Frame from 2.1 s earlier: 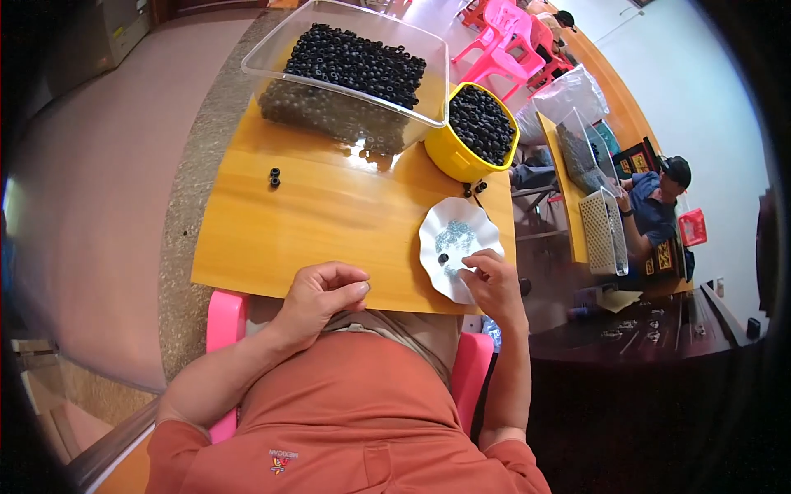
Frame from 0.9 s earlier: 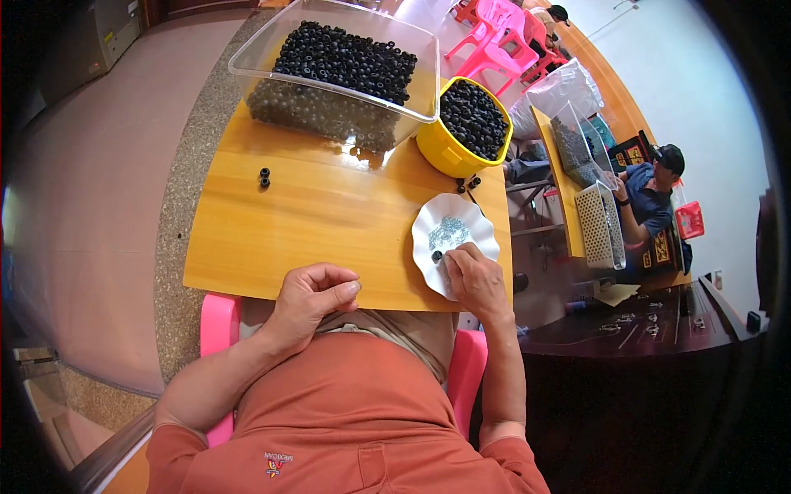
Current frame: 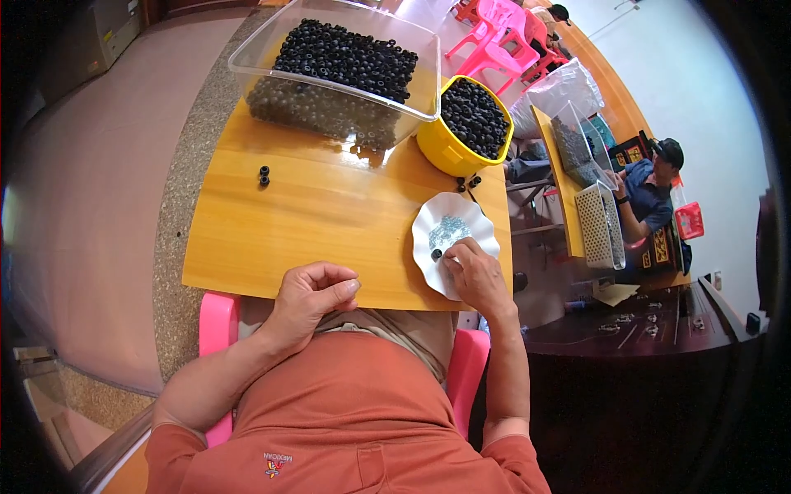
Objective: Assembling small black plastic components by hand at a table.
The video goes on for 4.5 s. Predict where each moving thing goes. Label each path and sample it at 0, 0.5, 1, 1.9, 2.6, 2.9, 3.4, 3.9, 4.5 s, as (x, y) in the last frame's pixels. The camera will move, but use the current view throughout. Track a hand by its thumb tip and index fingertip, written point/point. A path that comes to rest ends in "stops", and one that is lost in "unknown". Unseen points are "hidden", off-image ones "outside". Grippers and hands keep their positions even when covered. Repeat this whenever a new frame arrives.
right hand: (452, 261)/(454, 258) (454, 259)/(452, 251) (459, 256)/(455, 250) (461, 258)/(456, 247) (404, 280)/(402, 275) (387, 287)/(385, 275) (384, 291)/(389, 282) (384, 302)/(381, 291) (385, 310)/(385, 303)

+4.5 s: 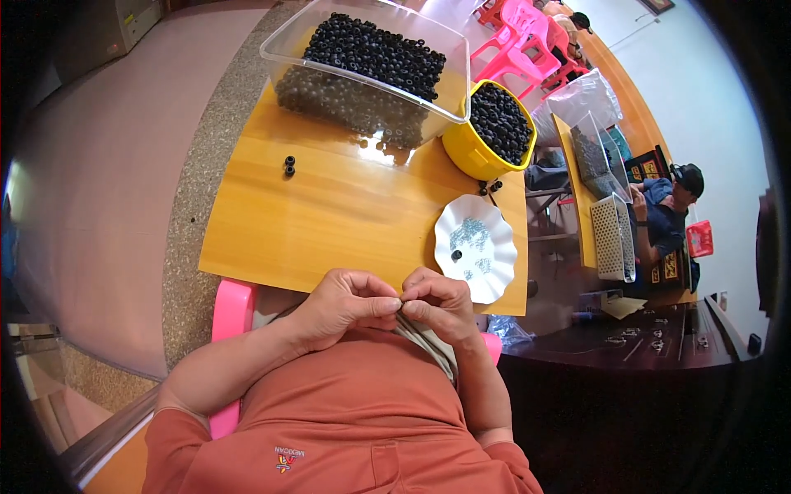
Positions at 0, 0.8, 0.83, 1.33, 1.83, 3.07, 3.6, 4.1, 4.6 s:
right hand: (405, 307)/(405, 300) (396, 300)/(396, 287) (396, 299)/(396, 286) (461, 267)/(468, 254) (462, 260)/(464, 253) (462, 264)/(462, 261) (502, 261)/(510, 257) (507, 254)/(512, 247) (512, 259)/(515, 249)

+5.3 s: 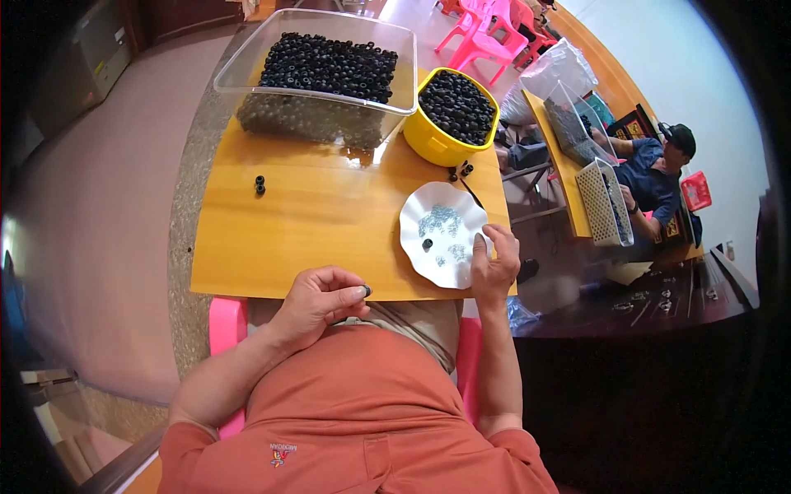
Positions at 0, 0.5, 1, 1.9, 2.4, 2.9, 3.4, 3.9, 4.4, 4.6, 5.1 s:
small black plastic component: (367, 290) (378, 293) (377, 291) (369, 285) (360, 278) (359, 277) (360, 277) (360, 278) (359, 276) (358, 276) (353, 265)
bunch of small black plastic parts: hidden hidden hidden hidden hidden hidden hidden hidden hidden (353, 96) (343, 163)
right hand: (483, 238)/(488, 229) (352, 214)/(348, 202) (275, 195)/(272, 186) (373, 111)/(366, 114) (344, 137)/(346, 137) (345, 137)/(350, 135) (345, 138)/(355, 132) (349, 140)/(355, 133) (342, 121)/(347, 115) (359, 104)/(355, 99) (353, 167)/(343, 158)

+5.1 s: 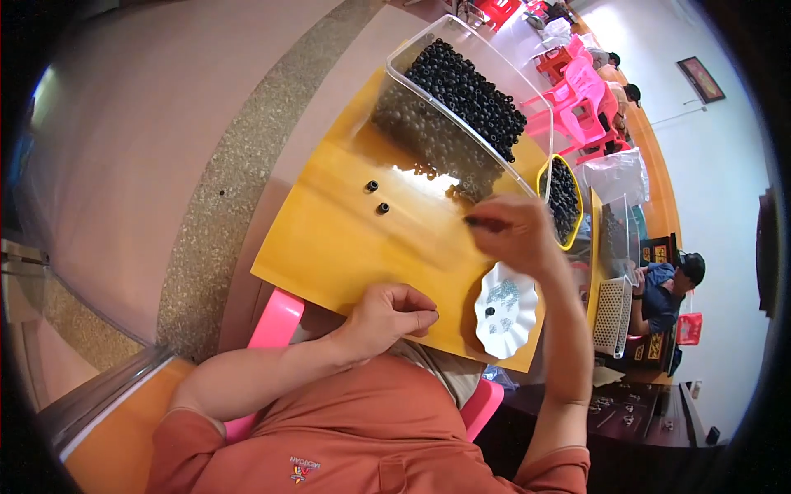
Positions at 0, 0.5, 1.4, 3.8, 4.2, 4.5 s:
bunch of small black plastic parts: (473, 221) (435, 254) stops
small black plastic cap: hidden hidden (457, 265) (445, 302) stops
right hand: (480, 228)/(475, 216) (442, 260)/(436, 248) (463, 269)/(461, 263) (445, 305)/(443, 292) stops

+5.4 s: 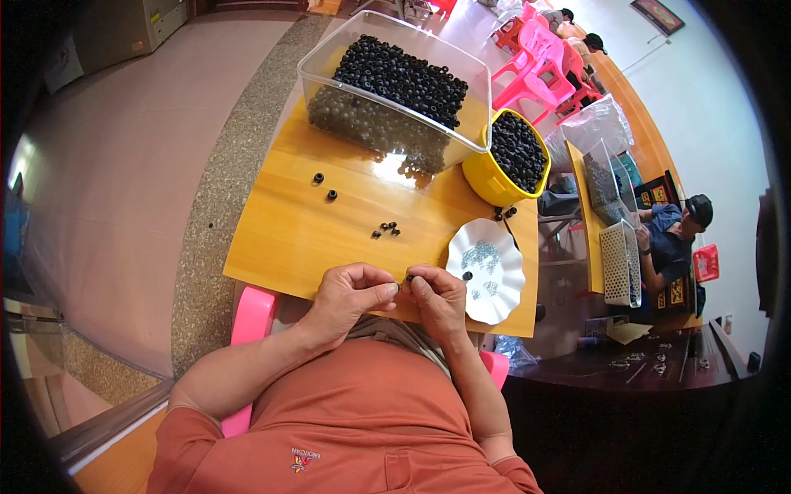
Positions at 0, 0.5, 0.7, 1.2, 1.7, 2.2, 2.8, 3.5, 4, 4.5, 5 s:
small black plastic cap: (410, 278) (405, 285) (406, 286) (406, 287) (406, 290) hidden hidden (403, 288) stops
right hand: (414, 281)/(411, 272) (410, 287)/(405, 280) (410, 287)/(406, 281) (408, 288)/(405, 284) (409, 288)/(406, 288) (409, 290)/(406, 287) (407, 288)/(405, 287) (406, 292)/(402, 284) (406, 291)/(403, 285) (407, 292)/(404, 287) (411, 293)/(411, 292)

